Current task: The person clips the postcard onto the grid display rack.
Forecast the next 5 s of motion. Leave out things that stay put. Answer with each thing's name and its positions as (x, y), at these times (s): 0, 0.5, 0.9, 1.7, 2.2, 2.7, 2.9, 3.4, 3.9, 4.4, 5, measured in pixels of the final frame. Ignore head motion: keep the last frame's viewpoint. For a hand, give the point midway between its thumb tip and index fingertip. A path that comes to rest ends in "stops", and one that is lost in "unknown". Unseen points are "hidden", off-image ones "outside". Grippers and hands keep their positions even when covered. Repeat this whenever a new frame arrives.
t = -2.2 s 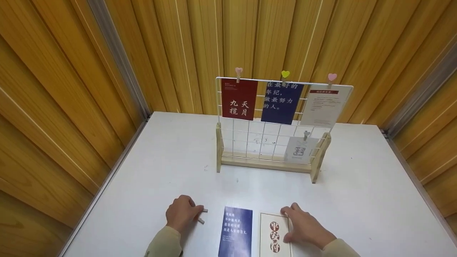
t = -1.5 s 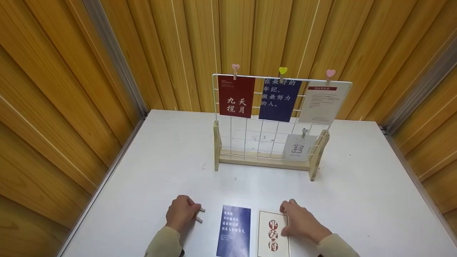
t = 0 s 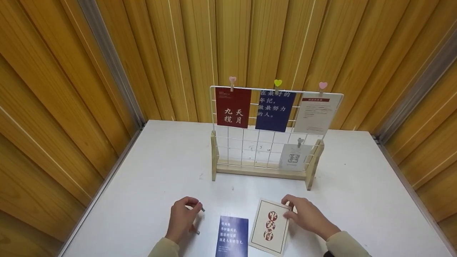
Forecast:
cream postcard with red emblem: (271, 226) (271, 217) (271, 213) (268, 199) (268, 192) (264, 183) (263, 179) (263, 170) (261, 162) (260, 157) (261, 155)
wooden clip with magenta heart: (202, 208) (202, 210) (204, 209) (213, 192) (220, 180) (224, 177) (224, 175) (227, 175) stops
left hand: (204, 207) (205, 208) (206, 206) (216, 190) (223, 179) (227, 177) (228, 175) stops
right hand: (286, 213) (286, 205) (285, 202) (282, 191) (282, 185) (278, 176) (276, 173) (275, 164) (273, 158) (273, 153) (274, 148)

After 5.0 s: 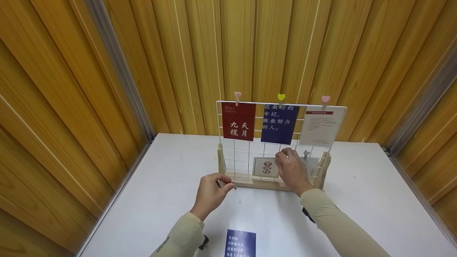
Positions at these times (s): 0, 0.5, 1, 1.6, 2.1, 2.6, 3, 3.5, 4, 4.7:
wooden clip with magenta heart: (234, 187) (245, 178) (251, 173) (260, 159) hidden hidden hidden hidden (267, 151) (267, 151)
left hand: (238, 186) (249, 178) (254, 172) (265, 160) (272, 156) (272, 156) (272, 156) (273, 154) (252, 173) (205, 218)

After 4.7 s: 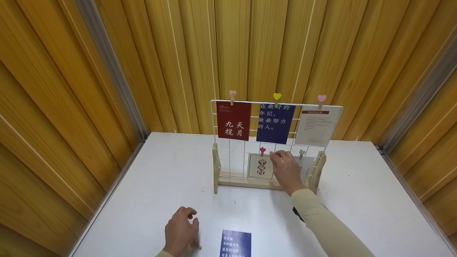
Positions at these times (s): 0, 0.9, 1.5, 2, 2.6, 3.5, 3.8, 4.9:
blue postcard with small white text: (236, 247) (236, 247) (236, 247) (236, 247) (234, 252) (235, 241) (233, 235) (230, 195)
small wooden clip: (199, 246) (199, 246) (199, 246) (199, 246) (197, 246) (196, 248) (195, 248) (197, 229)
left hand: (200, 219) (195, 235) (194, 234) (194, 242) (196, 243) (198, 243) (199, 241) (200, 226)
right hand: (274, 158) (274, 169) (247, 227) (241, 242) (240, 241) (244, 222) (244, 217) (241, 186)

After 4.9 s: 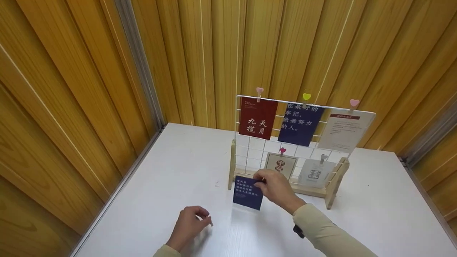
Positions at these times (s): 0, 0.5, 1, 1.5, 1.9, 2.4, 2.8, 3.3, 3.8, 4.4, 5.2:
blue postcard with small white text: (248, 193) (247, 177) (249, 166) (248, 160) stops
small wooden clip: (211, 223) (210, 222) (211, 222) (211, 219) (214, 218) (225, 185) (235, 162) (243, 153) hidden hidden hidden
left hand: (214, 220) (213, 220) (214, 220) (215, 218) (216, 215) (228, 184) (239, 163) (248, 154) (253, 149) stops
right hand: (259, 185) (258, 173) (260, 164) (259, 157) (259, 155) stops

